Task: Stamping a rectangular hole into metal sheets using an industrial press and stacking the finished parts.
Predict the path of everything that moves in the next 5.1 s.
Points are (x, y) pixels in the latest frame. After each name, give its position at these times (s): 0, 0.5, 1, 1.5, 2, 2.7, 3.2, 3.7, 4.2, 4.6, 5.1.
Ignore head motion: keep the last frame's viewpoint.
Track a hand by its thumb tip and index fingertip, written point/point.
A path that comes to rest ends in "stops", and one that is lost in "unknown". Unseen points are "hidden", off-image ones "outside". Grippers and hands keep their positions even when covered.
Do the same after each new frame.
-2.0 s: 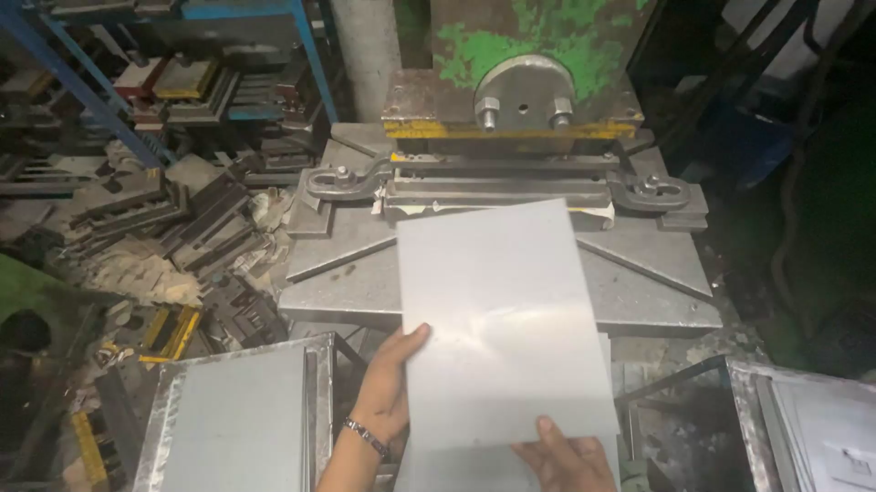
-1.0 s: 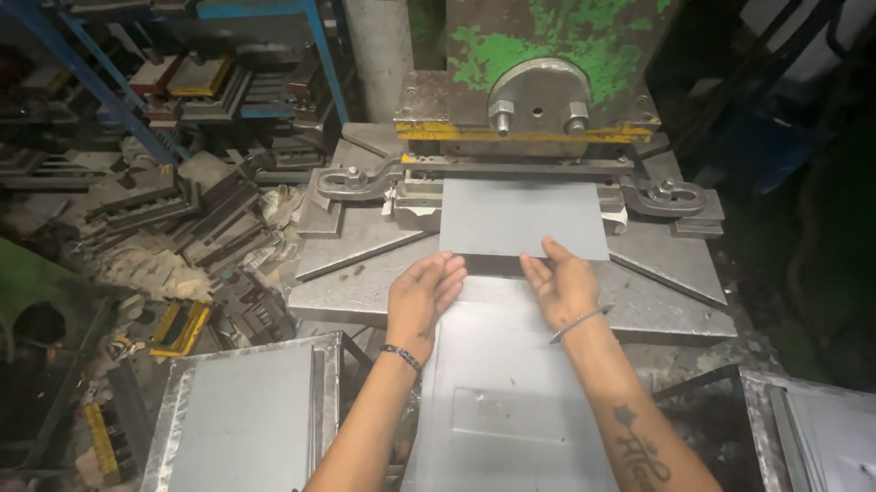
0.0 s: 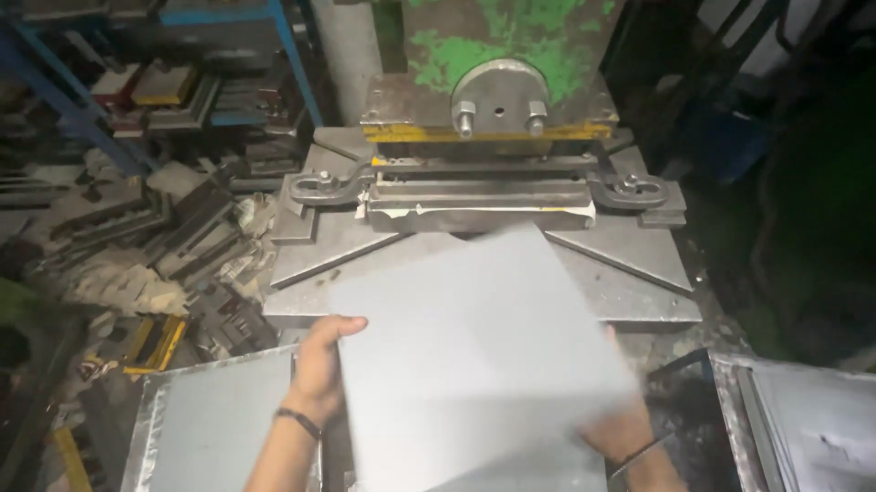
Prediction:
grey metal sheet: (472, 362) (487, 307) (496, 251) (502, 254) (497, 236) (493, 208) (489, 258) (501, 329) (508, 364) (466, 391) (498, 281)
left hand: (357, 324)/(363, 324) (366, 286)/(412, 283) (408, 271)/(427, 263) (425, 293)/(424, 267) (423, 287)/(424, 268) (422, 251)/(432, 257) (431, 339)/(425, 297) (388, 403)/(406, 369) (354, 358)/(380, 341) (355, 281)/(385, 287) (429, 347)/(427, 310)
right hand: (596, 349)/(563, 335) (536, 367)/(521, 353) (514, 294)/(504, 289) (538, 314)/(531, 308) (530, 294)/(523, 290) (526, 255)/(523, 258) (536, 327)/(527, 321) (547, 442)/(554, 407) (659, 363)/(600, 356) (578, 369)/(551, 366) (516, 368)/(525, 332)

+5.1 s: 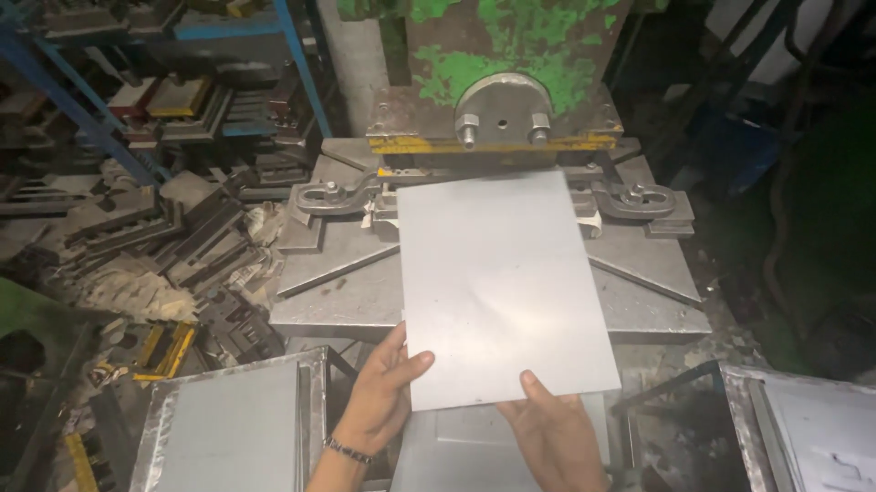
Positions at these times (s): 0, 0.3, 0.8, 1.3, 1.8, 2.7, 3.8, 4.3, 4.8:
grey metal sheet: (501, 287) (494, 301) (492, 251) (487, 219) (483, 217) (477, 217) stops
left hand: (433, 354)/(432, 317) (421, 352)/(426, 319) (417, 273)/(428, 262) (413, 273)/(427, 270) (409, 265)/(419, 265) (435, 262)/(448, 265) stops
right hand: (521, 374)/(530, 337) (542, 370)/(542, 352) (534, 291)/(532, 281) (527, 244)/(520, 245) (514, 240)/(515, 235) (607, 225)/(608, 224) (551, 192)/(545, 178) (550, 261)/(541, 263) (528, 255)/(525, 263)

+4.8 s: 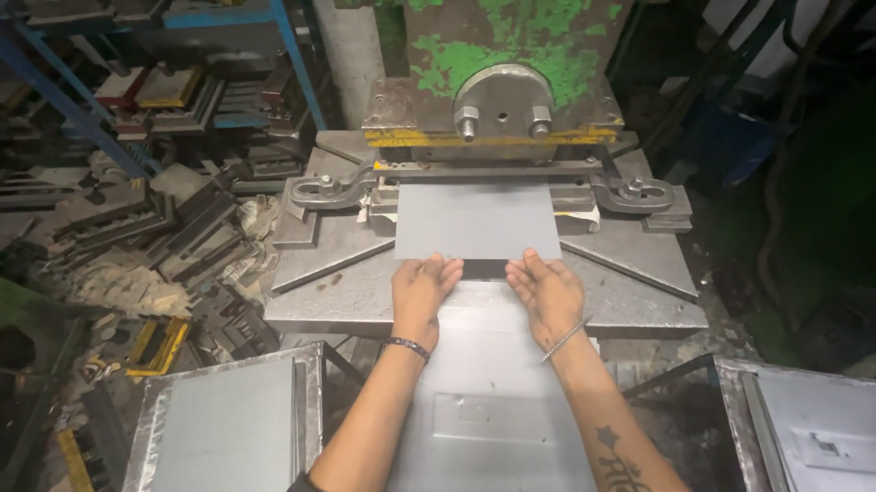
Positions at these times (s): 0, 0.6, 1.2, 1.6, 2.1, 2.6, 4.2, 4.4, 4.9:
grey metal sheet: (476, 212) (477, 212) (481, 215) (492, 282) (501, 341) (493, 447) stops
grey metal sheet: (226, 437) (226, 437) (226, 437) (226, 437) (226, 437) (226, 437) (226, 437) (226, 437) (275, 362)
left hand: (435, 255)/(445, 262) (435, 255)/(446, 261) (421, 241)/(427, 245) (414, 355)/(415, 337) (410, 436)/(411, 415) (333, 409)/(338, 409) unknown
right hand: (530, 253)/(527, 261) (530, 254)/(527, 262) (530, 247)/(522, 256) (530, 360)/(510, 365) (537, 443)/(520, 448) outside (603, 340)/(594, 325) (607, 343)/(598, 328) (598, 346)/(589, 332)

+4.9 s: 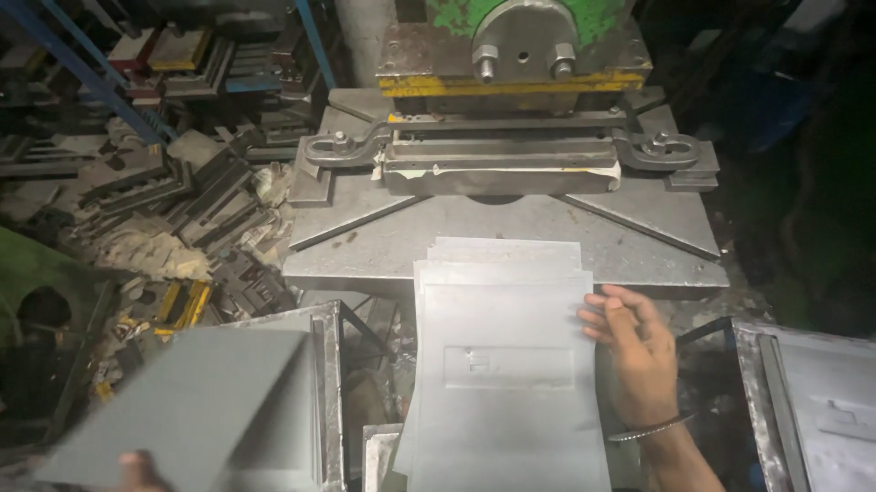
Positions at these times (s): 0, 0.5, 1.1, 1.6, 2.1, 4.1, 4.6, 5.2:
grey metal sheet: (290, 325) (316, 280) (505, 230) (512, 208) (501, 160) (507, 393) stops
grey metal sheet: hidden hidden (227, 404) (227, 404) (227, 404) (227, 404) (221, 369) (211, 308)
right hand: (613, 303)/(604, 290) (494, 413)/(484, 392) (551, 326)/(538, 326) (549, 280)/(557, 283) (538, 204)/(537, 202) (624, 406)/(624, 399) (533, 354)/(580, 325) (508, 394)/(497, 384)

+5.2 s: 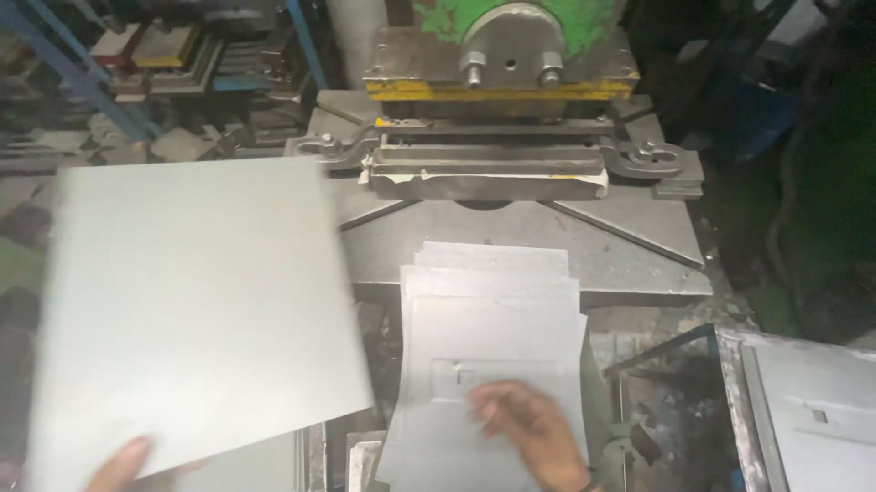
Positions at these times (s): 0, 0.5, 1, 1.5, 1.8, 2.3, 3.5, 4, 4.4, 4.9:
grey metal sheet: (199, 314) (504, 239) (497, 176) (488, 175) (484, 173) (491, 178) hidden hidden hidden hidden
stack of stamped metal sheets: (490, 407) (490, 407) (490, 407) (490, 407) (490, 407) (490, 407) (493, 388) (517, 428) (542, 346) (526, 300)
left hand: (171, 434)/(188, 414) (460, 317)/(465, 303) (431, 226)/(436, 227) (419, 224)/(426, 227) (414, 227)/(421, 227) (377, 281)/(386, 273) (442, 311)/(417, 302) (441, 403)/(429, 363) (408, 324)/(402, 302) (444, 334)/(376, 211)
right hand: (497, 400)/(486, 391) (551, 325)/(543, 322) (532, 210)/(533, 210) (521, 209)/(522, 209) (517, 206)/(521, 210) (507, 207)/(501, 209) (569, 315)/(574, 318) (609, 396)/(623, 393) (651, 314)/(638, 318) (623, 321)/(645, 196)

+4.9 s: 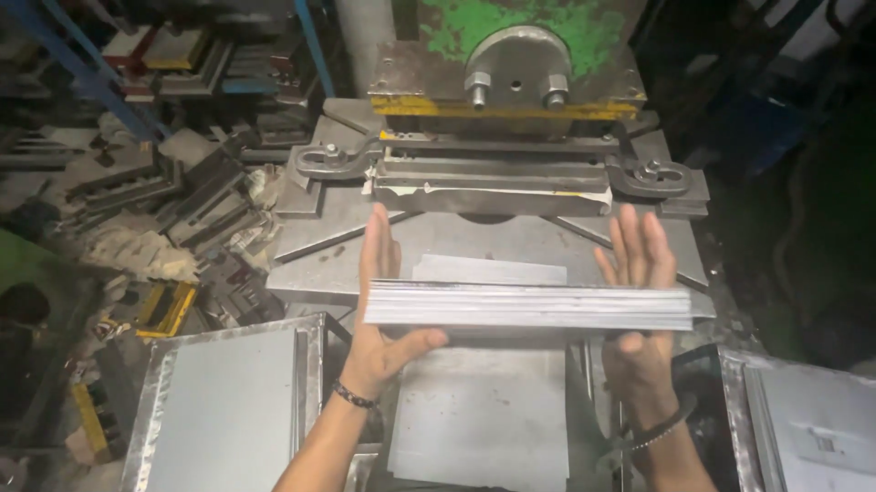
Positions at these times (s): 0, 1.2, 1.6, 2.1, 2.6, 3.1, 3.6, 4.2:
stack of stamped metal sheets: (527, 317) outside outside (856, 478) hidden hidden hidden hidden
grey metal sheet: (226, 415) (226, 415) (226, 415) (226, 415) (226, 415) (190, 440) (215, 455) (189, 420)
left hand: (443, 345)/(381, 218) (775, 405)/(771, 421) (680, 400)/(681, 406) (380, 320)/(383, 317) (275, 476)/(233, 470) (264, 403)/(216, 402) outside outside
right hand: (623, 342)/(651, 216) outside (803, 461)/(856, 456) (734, 444)/(778, 440) (652, 358)/(655, 341) (553, 331)/(548, 318) (549, 334)/(541, 333) (547, 354)/(537, 355)

